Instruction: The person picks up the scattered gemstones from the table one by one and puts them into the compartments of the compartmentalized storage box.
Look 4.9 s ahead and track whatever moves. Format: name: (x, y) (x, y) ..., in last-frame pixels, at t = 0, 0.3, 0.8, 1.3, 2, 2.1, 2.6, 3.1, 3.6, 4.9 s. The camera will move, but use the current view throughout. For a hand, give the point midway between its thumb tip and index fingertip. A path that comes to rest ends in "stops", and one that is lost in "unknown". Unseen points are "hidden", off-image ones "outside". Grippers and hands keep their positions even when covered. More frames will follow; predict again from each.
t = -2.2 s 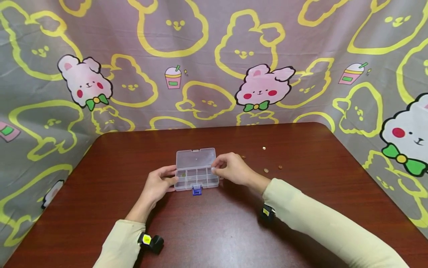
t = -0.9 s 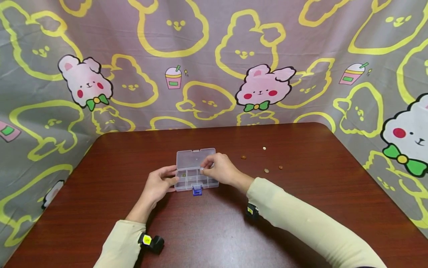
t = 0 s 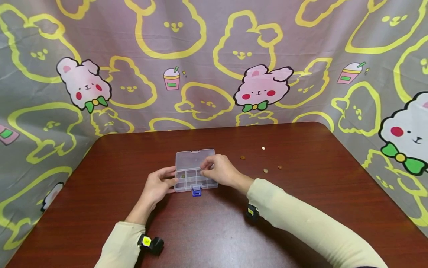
right hand: (201, 172) (203, 173) (213, 175) (231, 178) (258, 183) (259, 183) (267, 182) (271, 174) (265, 171) (265, 173)

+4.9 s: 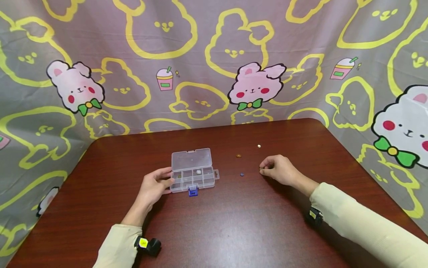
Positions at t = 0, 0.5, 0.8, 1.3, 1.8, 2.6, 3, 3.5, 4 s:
pale yellow gemstone: (261, 169) (261, 169) (261, 169) (260, 169) (260, 169) (251, 171) (241, 172) (229, 172) (217, 170)
right hand: (261, 171) (261, 170) (261, 171) (261, 171) (259, 171) (250, 173) (241, 174) (228, 174) (217, 171)

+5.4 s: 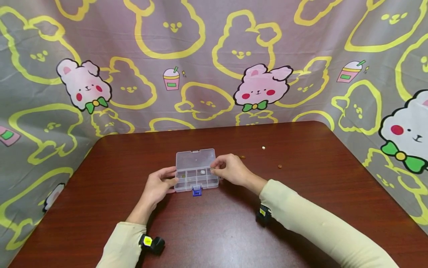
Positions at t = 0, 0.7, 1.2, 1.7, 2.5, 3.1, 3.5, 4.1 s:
right hand: (211, 171) (225, 169) (243, 174) (261, 178) (285, 167) (283, 166) stops

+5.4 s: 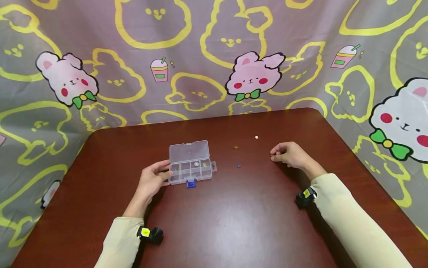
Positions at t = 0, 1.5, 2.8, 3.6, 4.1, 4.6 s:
reddish-brown gemstone: (272, 156) (272, 153) (255, 162) (229, 166) (215, 166) (205, 167)
right hand: (271, 158) (272, 154) (255, 164) (229, 167) (214, 166) (204, 169)

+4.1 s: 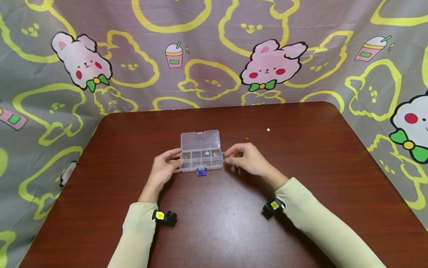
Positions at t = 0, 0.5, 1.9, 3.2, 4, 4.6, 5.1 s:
reddish-brown gemstone: (227, 158) (216, 159) (191, 162) (185, 164) stops
right hand: (226, 159) (215, 160) (190, 163) (184, 164) (196, 164) (223, 163) (246, 163)

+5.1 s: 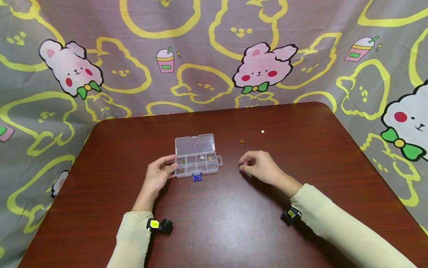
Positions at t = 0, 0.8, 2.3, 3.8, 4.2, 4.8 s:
blue gemstone: (243, 161) (243, 161) (243, 160) (242, 166) (238, 165) (224, 165)
right hand: (240, 166) (245, 161) (243, 162) (243, 167) (239, 167) (224, 166)

